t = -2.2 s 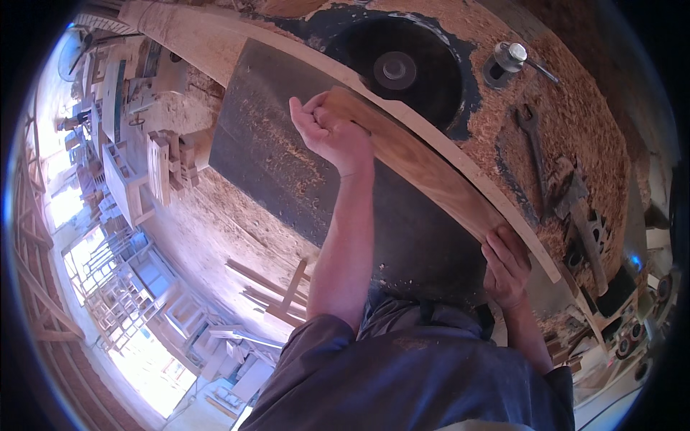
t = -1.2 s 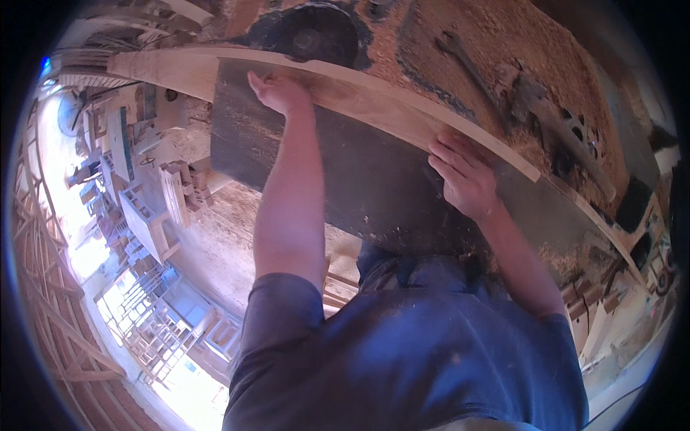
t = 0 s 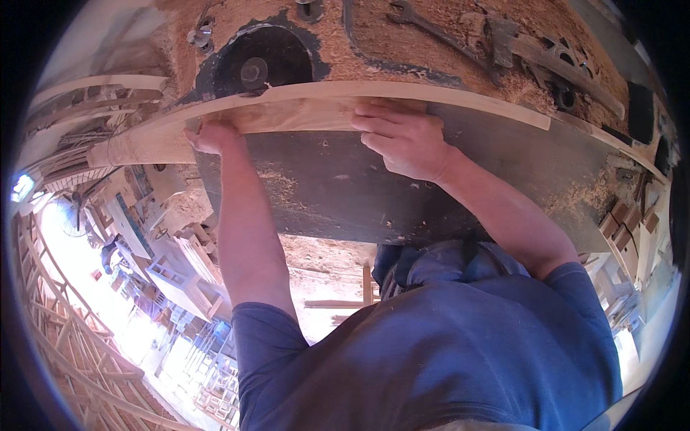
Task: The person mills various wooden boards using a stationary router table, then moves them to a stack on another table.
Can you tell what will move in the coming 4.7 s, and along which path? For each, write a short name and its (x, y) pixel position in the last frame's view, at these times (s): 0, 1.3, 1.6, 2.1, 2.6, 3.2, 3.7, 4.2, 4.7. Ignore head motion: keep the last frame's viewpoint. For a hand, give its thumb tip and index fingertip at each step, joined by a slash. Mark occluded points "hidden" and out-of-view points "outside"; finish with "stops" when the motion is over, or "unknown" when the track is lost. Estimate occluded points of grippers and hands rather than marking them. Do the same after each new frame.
curved wooden board with slots: (302, 114) (262, 120) (250, 125) (241, 128) (239, 121) (242, 133) (268, 211) (298, 230) (267, 252)
left hand: (191, 138)/(185, 129) (184, 149)/(165, 149) (157, 153)/(149, 140) (153, 156)/(145, 151) (156, 146)/(150, 139) (167, 128)/(157, 126) (200, 199)/(205, 196) (247, 274)/(240, 263) (274, 290)/(252, 278)
right hand: (379, 140)/(374, 141) (305, 144)/(302, 141) (292, 146)/(290, 145) (278, 150)/(276, 148) (272, 146)/(267, 143) (272, 171)/(262, 170) (324, 243)/(315, 245) (318, 245)/(316, 235) (269, 236)/(271, 225)

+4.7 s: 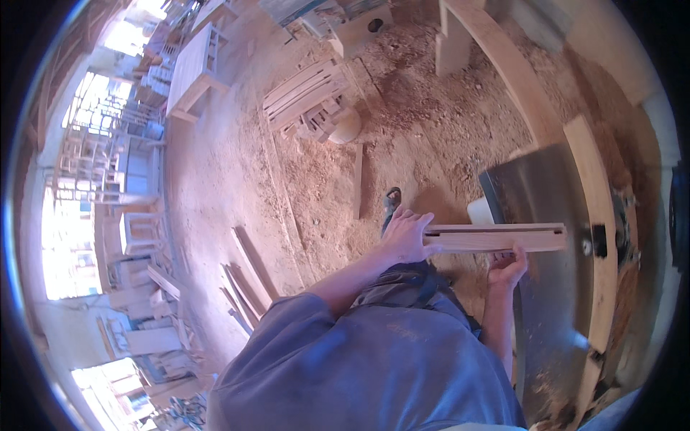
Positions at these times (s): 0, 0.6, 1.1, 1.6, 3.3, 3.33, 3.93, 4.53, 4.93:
curved wooden board with slots: (496, 238) (296, 90) (279, 81) (302, 94) stops
curved wooden board with slots: hidden hidden hidden hidden outside outside outside (558, 381) (564, 324)
left hand: (435, 249)/(432, 213) (313, 110)/(305, 121) (305, 117)/(283, 116) (372, 214)/(372, 205) (515, 400)/(526, 390) (516, 400)/(526, 390) (529, 402)/(538, 390) (556, 389)/(558, 382) (562, 329)/(562, 328)
right hand: (518, 241)/(514, 236) (382, 162)/(387, 160) (421, 207)/(425, 204) (419, 256)/(425, 251) outside outside outside (541, 406)/(560, 401) (553, 381)/(568, 373)

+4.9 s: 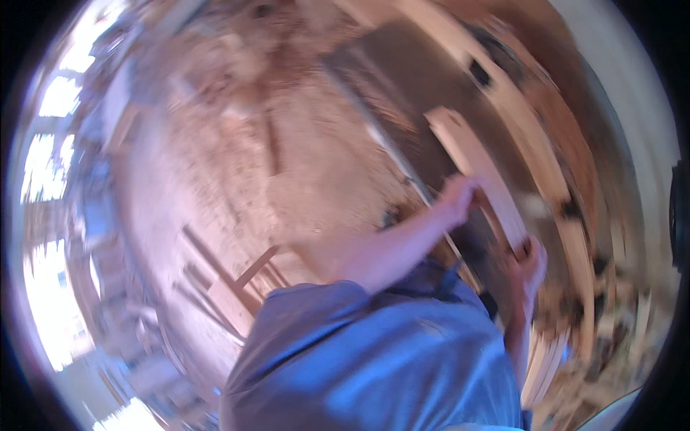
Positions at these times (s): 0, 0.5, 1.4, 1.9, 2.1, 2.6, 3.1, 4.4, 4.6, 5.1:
curved wooden board with slots: (485, 178) (478, 151) (466, 149) (470, 148) (471, 145) (474, 147) (478, 154) (487, 129) stops
left hand: (481, 181)/(484, 183) (430, 188)/(430, 188) (416, 233)/(416, 228) (410, 135)/(401, 126) (415, 94)/(403, 86) (411, 75)/(400, 72) (415, 74)/(409, 70) (444, 73)/(426, 63) stops
right hand: (511, 255)/(527, 236) (513, 212)/(526, 187) (503, 210)/(518, 185) (503, 213)/(513, 190) (512, 211)/(523, 187) (509, 209)/(507, 193) (508, 222)/(505, 210) (526, 206)/(521, 199) stops

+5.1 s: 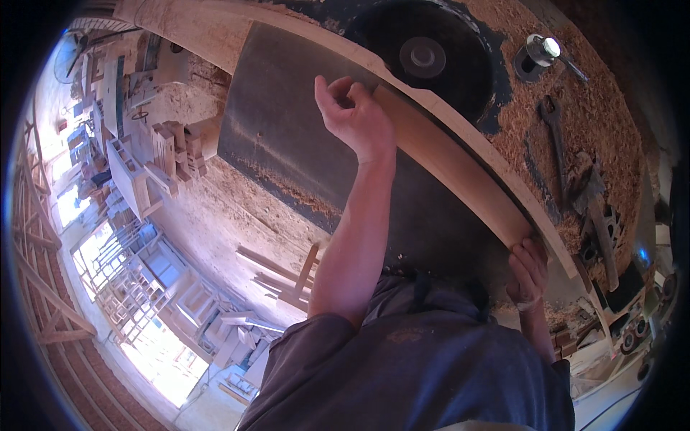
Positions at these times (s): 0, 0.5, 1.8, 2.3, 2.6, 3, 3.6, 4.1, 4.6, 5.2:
curved wooden board with slots: (455, 164) (460, 163) (432, 136) (398, 116) (376, 103) (360, 92) (339, 77) (326, 72) (325, 104) (207, 208)
left hand: (355, 87)/(319, 80) (355, 81)/(319, 70) (307, 72)/(290, 57) (261, 63)/(246, 42) (256, 57)/(234, 43) (238, 49)/(219, 36) (224, 47)/(208, 32) (239, 28)/(223, 27) (211, 46)/(218, 44) (164, 212)/(170, 183)
right hand: (520, 265)/(513, 257) (522, 254)/(514, 251) (494, 231)/(493, 234) (465, 203)/(465, 207) (443, 185)/(444, 190) (420, 170)/(422, 172) (395, 147)/(395, 151) (373, 154)/(369, 155) (377, 240)/(380, 226) (326, 252)/(320, 239)

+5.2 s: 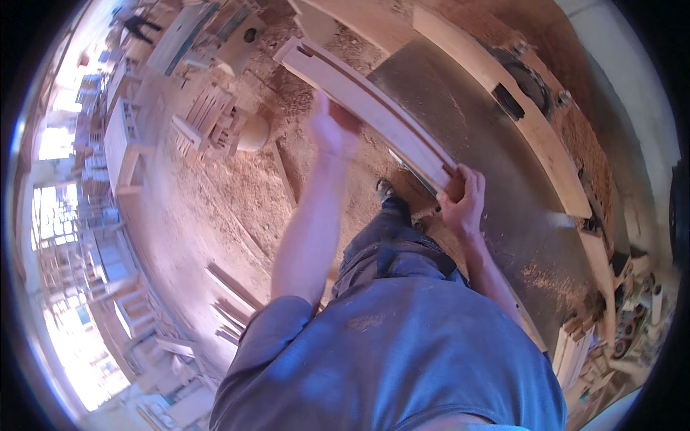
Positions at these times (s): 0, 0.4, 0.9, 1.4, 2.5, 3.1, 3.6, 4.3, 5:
curved wooden board with slots: (372, 108) (294, 150) (222, 151) (196, 124) stops
left hand: (311, 90)/(340, 73) (276, 150)/(305, 132) (228, 157)/(240, 142) (212, 156)/(222, 152) (209, 143)/(211, 144) (234, 169)/(232, 174) (266, 243)/(265, 241) (313, 215)/(316, 210) (364, 210)/(354, 208)
right hand: (443, 194)/(460, 168) (375, 220)/(379, 182) (272, 196)/(279, 158) (227, 144)/(232, 129) (212, 130)/(218, 121) (294, 94)/(298, 92) (385, 218)/(391, 213) (390, 275)/(395, 267) (419, 284)/(427, 278)

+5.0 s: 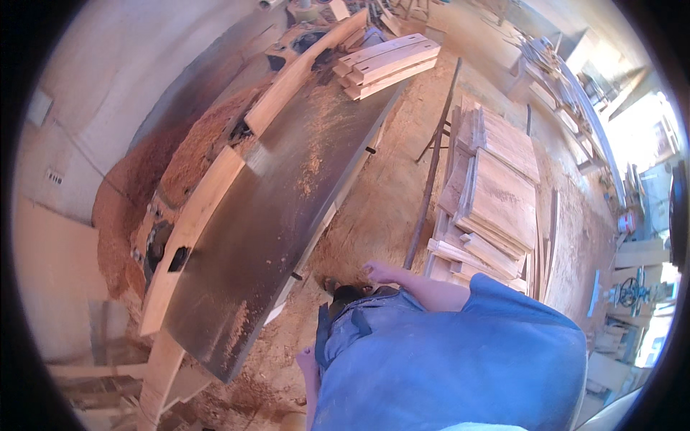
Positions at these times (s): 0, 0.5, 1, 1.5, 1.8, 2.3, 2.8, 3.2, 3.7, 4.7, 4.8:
curved wooden board with slots: (397, 60) (397, 60) (397, 60) (395, 58) (399, 54) (340, 39) (257, 216) (239, 221) (241, 219) (232, 250) (220, 235)
left hand: (314, 346)/(315, 354) (323, 266)/(325, 266) (321, 103)/(310, 107) (357, 80)/(341, 83) (369, 79)/(349, 65) (357, 100)/(326, 92) (265, 217)/(263, 216) (255, 234)/(257, 233) (295, 242)/(295, 255) (218, 312)/(215, 323) (205, 293)/(198, 303)
right hand: (368, 276)/(361, 269) (396, 173)/(396, 170) (401, 88)/(397, 90) (399, 72)/(393, 77) (406, 63)/(397, 67) (358, 85)/(349, 73) (313, 172)/(285, 163) (277, 170)/(249, 161) (286, 179)/(259, 178) (272, 183)/(245, 196) (265, 176)/(241, 187)

